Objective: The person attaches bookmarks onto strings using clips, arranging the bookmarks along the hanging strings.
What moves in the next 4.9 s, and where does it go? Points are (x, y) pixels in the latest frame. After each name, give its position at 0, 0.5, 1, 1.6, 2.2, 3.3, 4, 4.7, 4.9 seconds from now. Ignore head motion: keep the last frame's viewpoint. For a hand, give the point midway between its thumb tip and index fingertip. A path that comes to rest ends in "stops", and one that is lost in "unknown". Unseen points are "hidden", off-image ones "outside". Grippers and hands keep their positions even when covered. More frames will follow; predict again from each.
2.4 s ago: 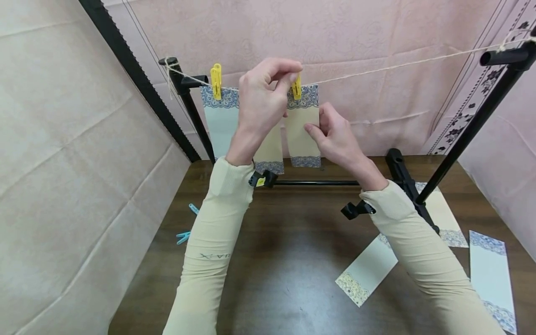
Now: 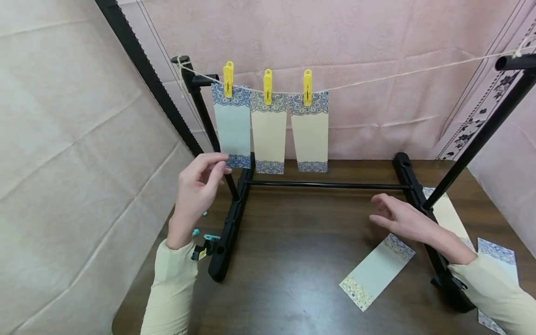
pale blue bookmark with patterned ends: (377, 272) (377, 272) (377, 272) (374, 271) (373, 273) (360, 259) (338, 223) (326, 183) (324, 176)
blue clothespin: (196, 232) (196, 232) (196, 232) (196, 230) (194, 231) (201, 210) (214, 187) (224, 167) (226, 161)
left hand: (225, 162) (203, 180) (197, 204) (195, 226) (190, 233) (196, 211) (210, 189) (219, 176) (219, 170)
right hand: (370, 210) (379, 227) (384, 237) (390, 244) (390, 246) (383, 232) (374, 216) (366, 194) (364, 187)

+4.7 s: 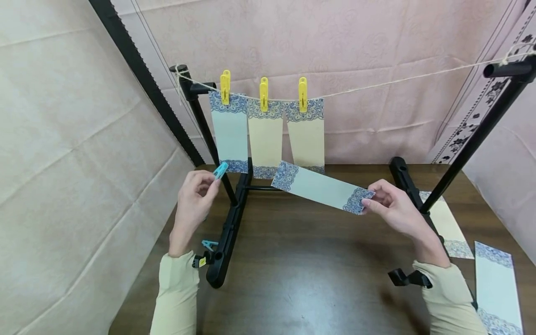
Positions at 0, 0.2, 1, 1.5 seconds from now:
pale blue bookmark with patterned ends: (322, 188) (321, 181) (331, 151) (342, 140)
blue clothespin: (220, 170) (223, 164) (243, 128) (282, 106)
left hand: (216, 182) (217, 176) (235, 140) (268, 119)
right hand: (363, 198) (361, 191) (362, 181) (363, 177)

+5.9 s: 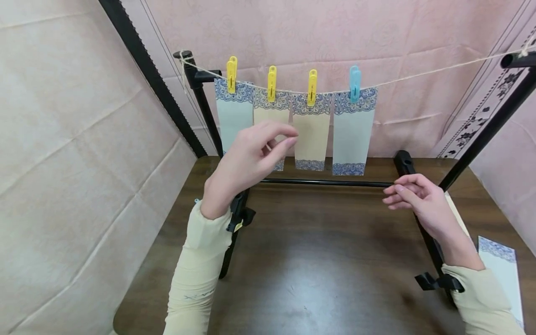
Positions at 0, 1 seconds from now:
left hand: (294, 141) (224, 176)
right hand: (393, 186) (457, 212)

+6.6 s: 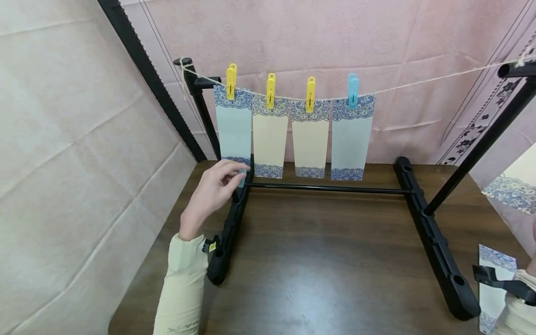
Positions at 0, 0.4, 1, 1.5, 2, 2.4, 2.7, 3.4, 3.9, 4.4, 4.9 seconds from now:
blue clothespin: (242, 180) (248, 169) (270, 151) (300, 127) (316, 113) (331, 104) (349, 91) (400, 79) (408, 79) (407, 80) (409, 88)
cream bookmark with blue patterned ends: hidden hidden (490, 137) (441, 138) (419, 143) (409, 141) (406, 140) stops
left hand: (244, 173) (249, 162) (269, 143) (298, 118) (314, 105) (329, 92) (346, 80) (404, 65) (410, 69) (405, 67) (408, 75)

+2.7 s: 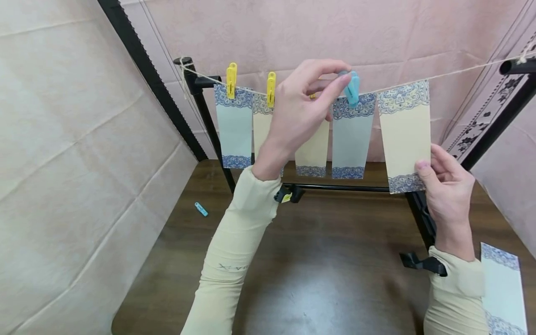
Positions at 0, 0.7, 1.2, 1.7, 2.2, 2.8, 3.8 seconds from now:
blue clothespin: (349, 89) (401, 78) (409, 77) (407, 78) (409, 86) (404, 85) (404, 86)
cream bookmark with blue patterned ends: (406, 138) (404, 138) (401, 138) (405, 137) (403, 138) (398, 139) (392, 133)
left hand: (347, 79) (404, 64) (411, 67) (406, 65) (409, 73) (404, 70) (323, 141)
right hand: (422, 153) (418, 152) (414, 154) (416, 152) (414, 152) (409, 155) (414, 165)

